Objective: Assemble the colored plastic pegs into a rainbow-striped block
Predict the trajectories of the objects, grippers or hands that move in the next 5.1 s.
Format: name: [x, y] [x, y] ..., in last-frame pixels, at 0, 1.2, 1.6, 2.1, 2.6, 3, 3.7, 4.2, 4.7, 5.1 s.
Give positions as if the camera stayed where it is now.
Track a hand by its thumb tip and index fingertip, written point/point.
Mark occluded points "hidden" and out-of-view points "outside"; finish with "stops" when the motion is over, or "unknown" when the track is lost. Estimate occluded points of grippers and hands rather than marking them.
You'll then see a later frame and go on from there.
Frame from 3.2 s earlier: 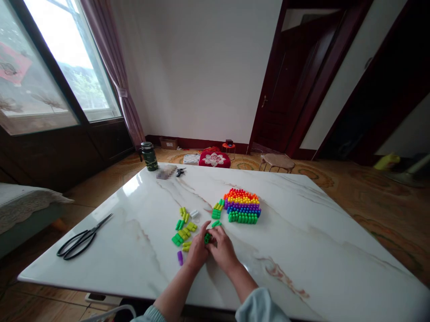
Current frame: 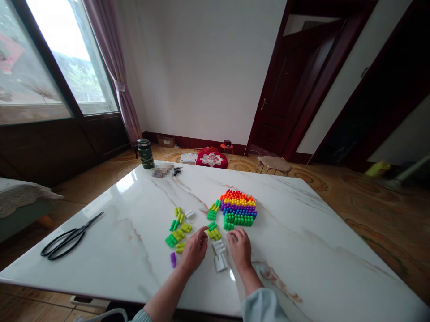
green peg piece: [212, 215] [213, 214] hidden hidden hidden hidden hidden [210, 216] [212, 238] [208, 242]
green peg piece: [212, 226] [212, 226] [212, 226] [212, 226] [212, 226] [212, 226] hidden hidden [220, 237] [215, 241]
green peg piece: [218, 203] [218, 203] [218, 203] [218, 203] [218, 203] [218, 203] [219, 205] [217, 214] [223, 236] [222, 240]
lime peg piece: [214, 207] [214, 207] [214, 207] [216, 207] [203, 215] hidden hidden hidden [193, 221] [193, 221]
left hand: [206, 240]/[210, 230] [215, 219]/[212, 210] [206, 218]/[205, 211] [219, 211]/[212, 204] [203, 218]/[201, 215] [204, 223]/[202, 216] [216, 210]/[216, 204] [215, 218]/[214, 214] [220, 242]/[220, 234] [215, 244]/[216, 235]
right hand: [230, 233]/[229, 234] [230, 234]/[226, 233] [230, 236]/[226, 233] [230, 236]/[226, 233] [229, 235]/[226, 228] [228, 235]/[225, 231] [229, 235]/[226, 233] [227, 233]/[229, 224] [225, 238]/[220, 233] [226, 242]/[221, 236]

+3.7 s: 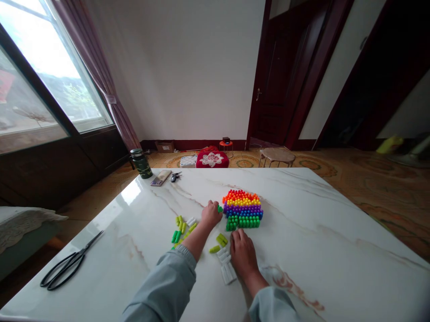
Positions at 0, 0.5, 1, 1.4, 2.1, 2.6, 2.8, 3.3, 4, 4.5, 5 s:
green peg piece: hidden [212, 221] [216, 247] [212, 252] [205, 254] stops
green peg piece: hidden hidden [222, 247] [217, 253] [207, 251] [207, 249] [207, 249] [206, 250] [208, 254] [248, 234] [246, 232]
green peg piece: [220, 209] [218, 220] [227, 245] [226, 249] [234, 237] [245, 229] [243, 228] hidden hidden hidden hidden
left hand: [219, 213]/[218, 207] [218, 223]/[217, 219] [225, 250]/[224, 241] [220, 253]/[220, 242] [212, 251]/[213, 242] [212, 250]/[212, 242] [212, 250]/[213, 242] [212, 250]/[213, 242] [207, 256]/[210, 235] [210, 250]/[211, 238] [209, 250]/[211, 238]
right hand: [234, 240]/[231, 238] [232, 238]/[233, 228] [230, 245]/[224, 239] [231, 249]/[226, 243] [239, 237]/[237, 233] [249, 231]/[250, 230] [248, 233]/[246, 233] [244, 234]/[240, 232] [218, 251]/[208, 248] [253, 233]/[253, 230] [254, 235]/[253, 232]

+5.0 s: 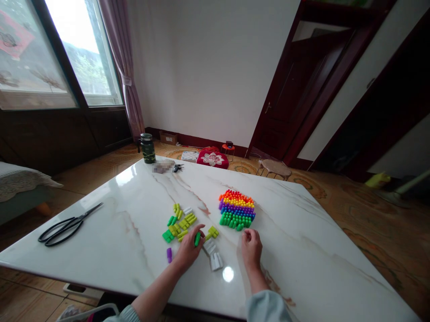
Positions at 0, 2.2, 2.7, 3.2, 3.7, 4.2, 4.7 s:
green peg piece: [198, 239] hidden [197, 238] [211, 229] [247, 234] [250, 240] [252, 233]
right hand: [245, 232]/[244, 231] [213, 235]/[204, 228] [199, 247]/[197, 233] [211, 236]/[217, 227] [252, 229]/[246, 227] [251, 229]/[254, 234] [247, 233]/[252, 228]

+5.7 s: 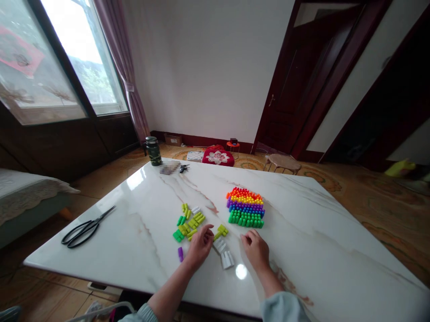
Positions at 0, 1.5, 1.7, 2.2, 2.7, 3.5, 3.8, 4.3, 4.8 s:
green peg pair: [181, 221] [168, 215] [164, 239] [195, 224] [203, 219] stops
green peg piece: [179, 235] [179, 235] [178, 237] [199, 222] [211, 216] stops
white peg piece: [227, 259] [227, 259] [227, 259] [227, 259] [227, 259] [216, 227] [220, 228] stops
lime peg piece: [199, 217] [199, 217] [199, 217] [213, 210] [221, 207] stops
lime peg pair: hidden [198, 242] [198, 242] [198, 242] [198, 242] [198, 231] [197, 230] stops
lime peg piece: [222, 230] [222, 230] [222, 230] [222, 230] [222, 230] [221, 221] [223, 219] stops
left hand: [211, 237]/[214, 229] [171, 216]/[174, 215] [171, 234]/[171, 230] [195, 226]/[196, 217] [194, 235]/[196, 223] [220, 247]/[221, 231] [200, 217]/[194, 207] [188, 230]/[188, 219] [207, 241]/[201, 222]

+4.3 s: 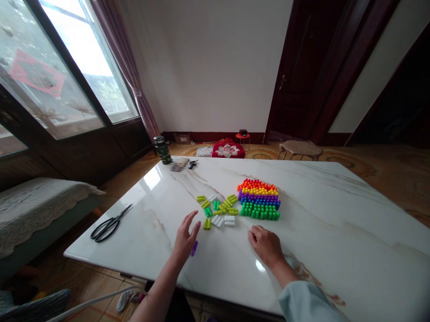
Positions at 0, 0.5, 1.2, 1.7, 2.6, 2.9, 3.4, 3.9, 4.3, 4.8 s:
white peg piece: [230, 220] [230, 220] [230, 220] [230, 220] [230, 220] [230, 220] [230, 220] [230, 220] [223, 213] [222, 212]
lime peg piece: hidden hidden hidden hidden [225, 210] [225, 210] [227, 211] [247, 231] [247, 228] [249, 225]
left hand: [199, 224]/[199, 213] [221, 234]/[213, 215] [223, 225]/[227, 222] [224, 227]/[228, 228] [221, 208]/[226, 206] [221, 213]/[225, 206] [221, 209]/[227, 206] [243, 235]/[248, 231] [234, 233]/[241, 218] [237, 237]/[248, 235]
right hand: [252, 231]/[253, 237] [252, 231]/[253, 236] [252, 231]/[253, 236] [252, 231]/[254, 237] [252, 231]/[253, 236] [252, 231]/[253, 236] [252, 231]/[253, 236] [248, 233]/[247, 227] [253, 228]/[250, 225] [252, 231]/[254, 237]

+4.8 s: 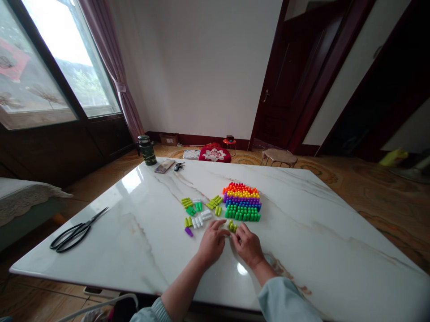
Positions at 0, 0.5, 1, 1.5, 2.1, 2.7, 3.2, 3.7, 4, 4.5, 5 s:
lime peg piece: [232, 226] [230, 220] stops
left hand: [220, 239]/[231, 236] [222, 239]/[231, 237] [222, 239]/[230, 236] [223, 238]/[230, 235] [226, 240]/[230, 222] [226, 240]/[230, 223] [220, 214]/[220, 199] [218, 212]/[219, 203] [215, 214]/[216, 206] [219, 210]/[221, 208] [212, 206]/[214, 202]
right hand: [235, 232]/[236, 238] [235, 233]/[232, 228] [235, 233]/[232, 224] [235, 233]/[232, 224] [235, 233]/[230, 223] [234, 233]/[230, 228] stops

